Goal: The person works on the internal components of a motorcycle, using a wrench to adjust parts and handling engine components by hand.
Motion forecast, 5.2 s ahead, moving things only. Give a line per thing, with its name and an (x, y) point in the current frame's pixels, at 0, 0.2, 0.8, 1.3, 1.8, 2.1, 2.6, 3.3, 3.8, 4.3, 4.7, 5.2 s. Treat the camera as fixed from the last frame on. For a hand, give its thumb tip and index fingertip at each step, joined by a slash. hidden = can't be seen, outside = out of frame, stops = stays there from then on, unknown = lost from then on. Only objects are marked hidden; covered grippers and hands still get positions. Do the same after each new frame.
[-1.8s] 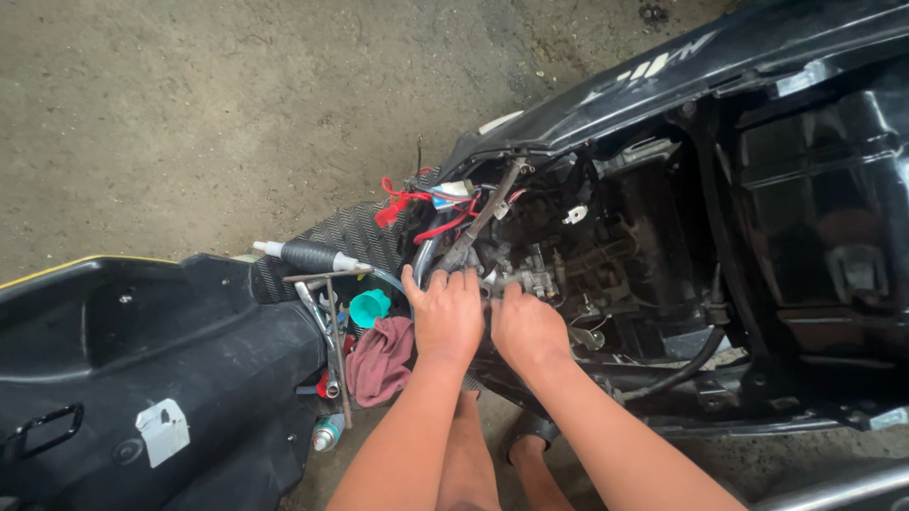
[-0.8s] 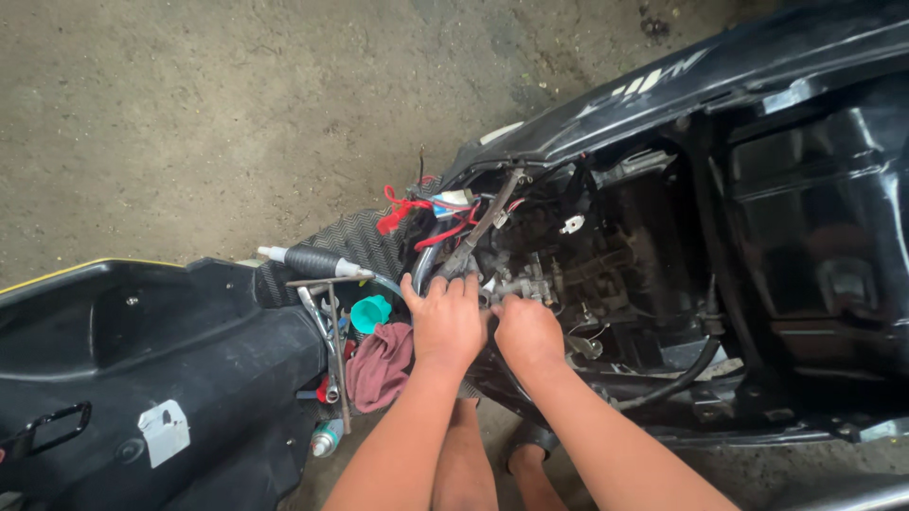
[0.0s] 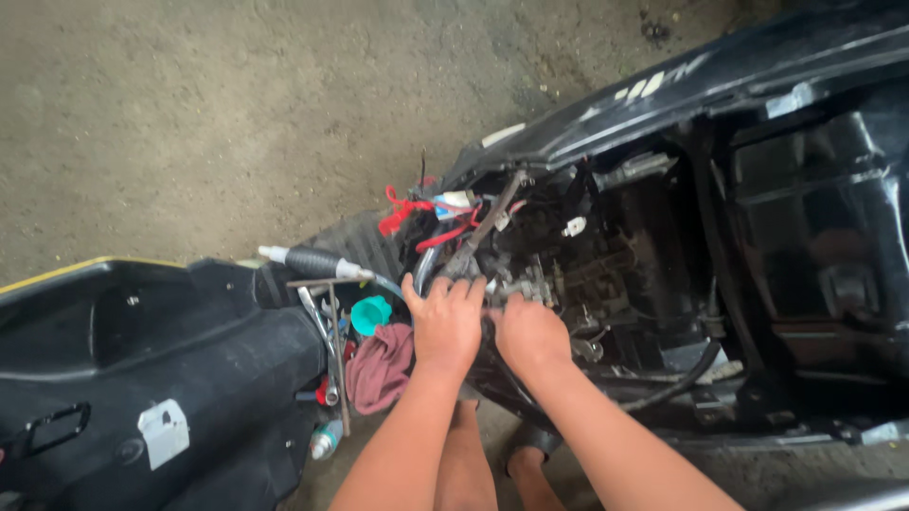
silver throttle body with intake pipe: (523, 287) (523, 287) (512, 286) (514, 271) (512, 269) (507, 266) (519, 267) (515, 265) (515, 260) (518, 251) (506, 256) (491, 263)
left hand: (477, 303)/(478, 278) (478, 303)/(478, 277) (474, 302)/(476, 278) (477, 293)/(479, 274) (481, 280)/(468, 270) (480, 279)/(467, 270) (478, 276)/(467, 269) (476, 274)/(470, 266) (477, 274)/(470, 263) (476, 270)/(470, 253) (461, 251)/(467, 247) (463, 254)/(462, 241)
right hand: (498, 313)/(514, 316) (502, 312)/(510, 315) (495, 313)/(505, 314) (499, 297)/(508, 296) (502, 292)/(506, 289) (504, 291)/(509, 288) (507, 289)/(512, 287) (500, 290)/(510, 284) (504, 289)/(504, 280) (494, 278)/(496, 278) (489, 262)/(493, 256) (508, 277)/(506, 262)

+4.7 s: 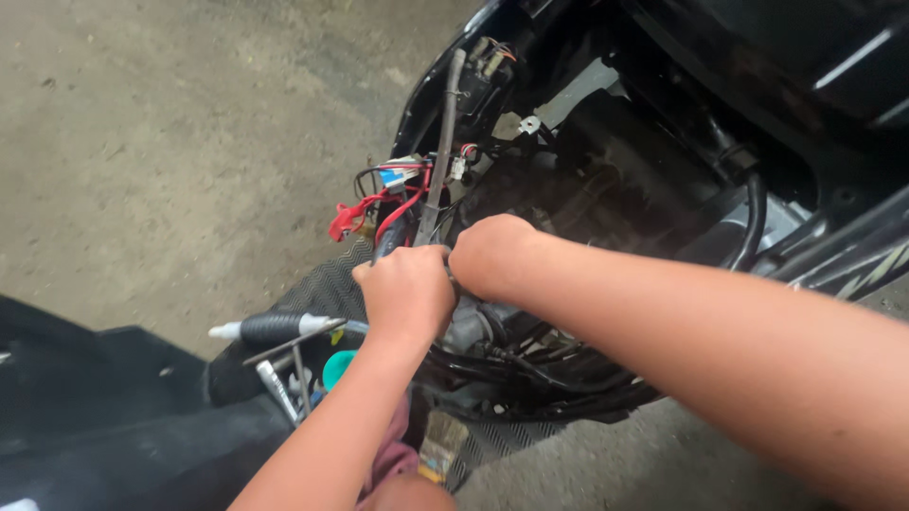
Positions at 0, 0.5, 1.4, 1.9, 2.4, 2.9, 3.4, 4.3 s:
silver throttle body with intake pipe: (493, 266) (479, 282) (478, 272) (479, 269) (470, 271) (470, 272) (468, 266) (483, 270)
left hand: (435, 273)/(443, 269) (440, 279)/(436, 268) (434, 263)/(428, 254) (462, 278)/(441, 258) (431, 265)/(430, 251) (446, 266)/(432, 249) (459, 293)/(457, 260) (471, 287)/(448, 256)
right hand: (478, 284)/(482, 278) (506, 292)/(498, 276) (502, 284)/(492, 270) (497, 284)/(497, 277) (493, 289)/(503, 282) (495, 286)/(512, 278) (505, 280)/(520, 277) (503, 282)/(511, 267)

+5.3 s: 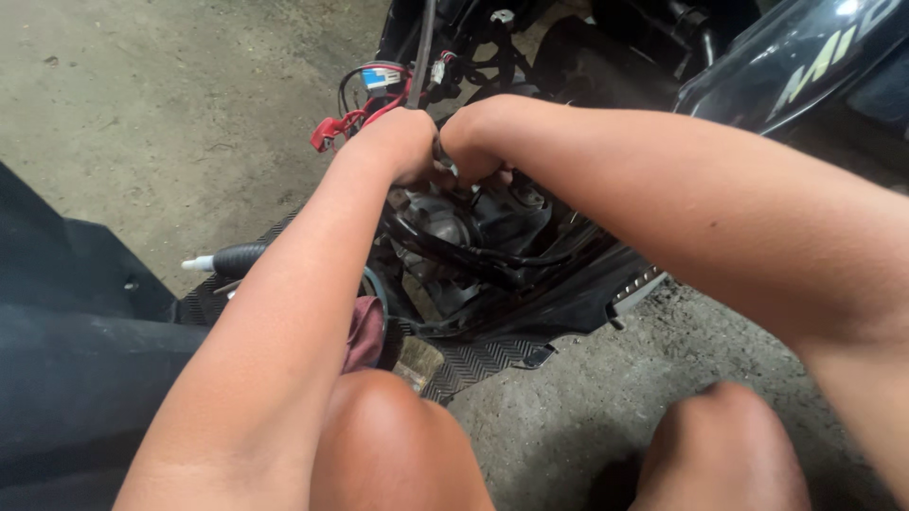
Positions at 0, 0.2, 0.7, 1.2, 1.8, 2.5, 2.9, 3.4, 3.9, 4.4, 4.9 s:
silver throttle body with intake pipe: (452, 166) (454, 169) (463, 177) (460, 178) (462, 181) (465, 181) (470, 175) (464, 175) (471, 174) (484, 161) (487, 158)
left hand: (434, 185)/(424, 174) (436, 188)/(419, 173) (440, 189)/(409, 167) (443, 184)/(407, 163) (446, 188)/(412, 162) (449, 189)/(412, 162) (455, 184)/(417, 159) (445, 191)/(425, 163) (443, 187)/(435, 151) (440, 190)/(434, 161) (443, 190)/(442, 165)
right hand: (467, 189)/(484, 187) (470, 193)/(491, 185) (472, 191)/(500, 183) (474, 189)/(501, 181) (467, 184)/(501, 181) (478, 187)/(491, 175) (486, 185)/(494, 175) (481, 188)/(483, 176) (482, 156)/(491, 145) (483, 98)/(494, 95) (439, 46)/(465, 60)

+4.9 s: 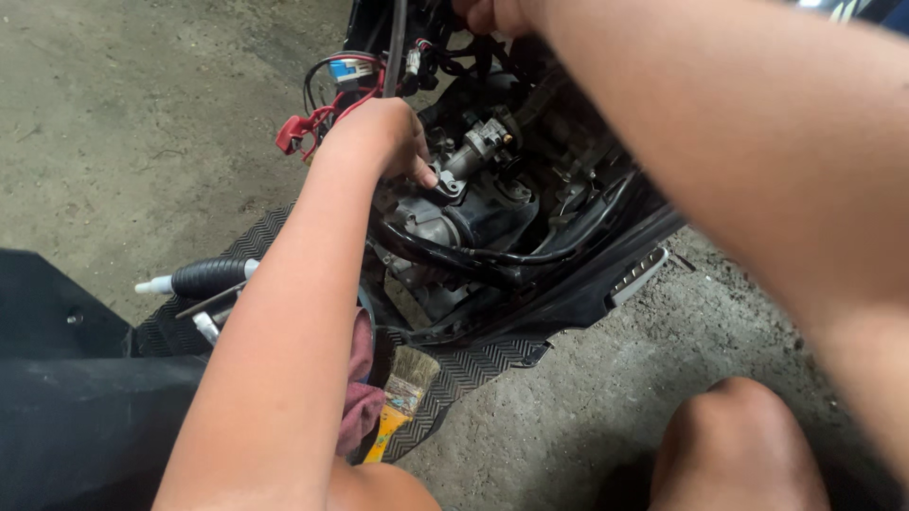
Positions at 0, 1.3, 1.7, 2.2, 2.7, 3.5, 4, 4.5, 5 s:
silver throttle body with intake pipe: (473, 150) (463, 159) (461, 160) (469, 167) (463, 169) (460, 178) stops
left hand: (428, 189)/(424, 161) (428, 189)/(408, 160) (436, 192)/(409, 170) (437, 195)/(406, 164) (435, 190)/(405, 156) stops
right hand: (413, 28)/(441, 43) (482, 178)/(497, 144) (482, 177)/(497, 139) (488, 152)/(499, 139) (468, 167)/(464, 148) (464, 192)/(468, 171) (480, 176)/(478, 167) (468, 188)/(490, 176) (464, 180)/(507, 182)

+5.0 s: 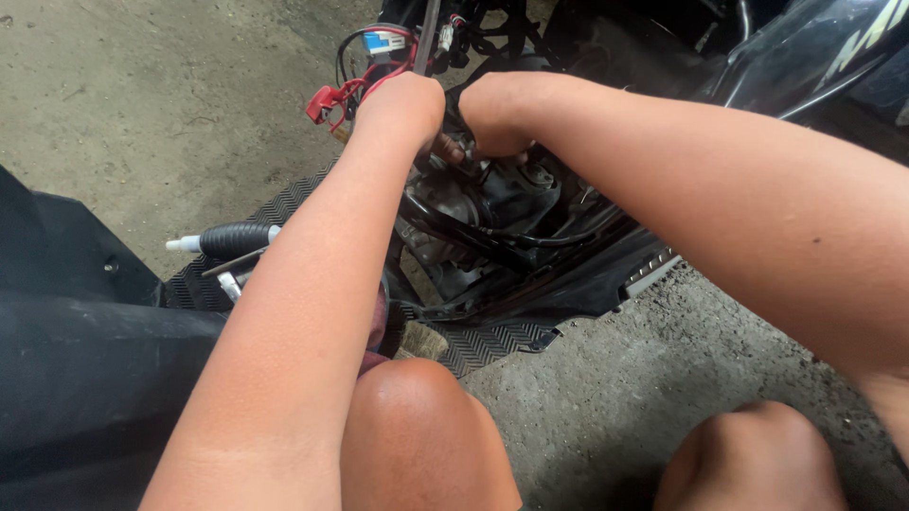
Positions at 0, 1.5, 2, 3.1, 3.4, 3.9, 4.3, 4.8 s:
silver throttle body with intake pipe: (473, 155) (474, 158) (475, 160) (473, 158) (486, 152) (497, 139) (496, 146) (488, 146)
right hand: (481, 157)/(523, 162) (492, 162)/(524, 167) (482, 167)/(520, 165) (479, 161)/(510, 161) (490, 135)/(509, 141) (452, 50)/(451, 54) (474, 144)/(494, 122) (479, 138)/(487, 124)

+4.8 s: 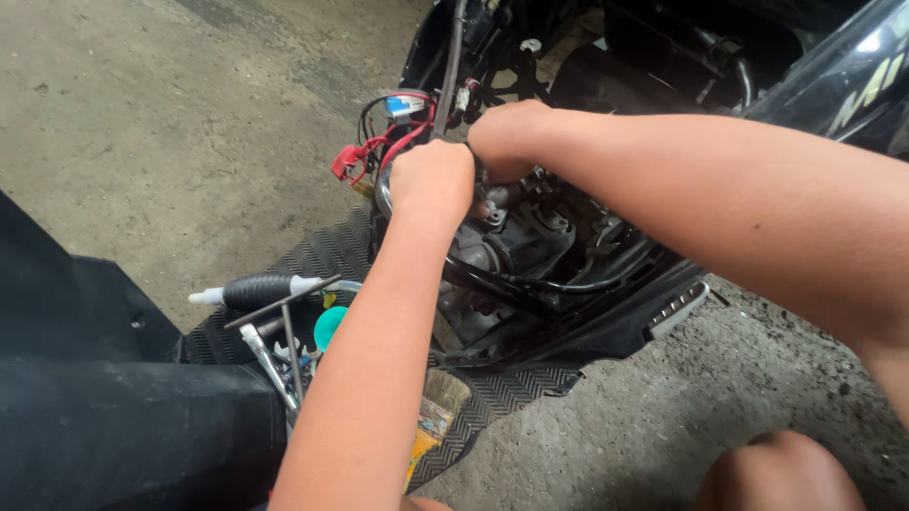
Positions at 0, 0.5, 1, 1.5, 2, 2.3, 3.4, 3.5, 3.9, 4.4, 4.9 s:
left hand: (476, 208)/(453, 181) (455, 192)/(450, 178) (484, 200)/(465, 178) (477, 193)/(460, 182) (471, 200)/(451, 184) (465, 199)/(447, 184) (493, 215)/(450, 184) (493, 214)/(453, 183) (489, 213)/(453, 185) stops
right hand: (497, 183)/(503, 169) (513, 186)/(515, 161) (529, 212)/(517, 170) (518, 212)/(521, 182) (513, 209)/(517, 171) (511, 210)/(511, 174) (493, 178)/(504, 163) (494, 178)/(507, 158) (491, 177)/(501, 159) (499, 175)/(505, 163) (500, 186)/(501, 178)

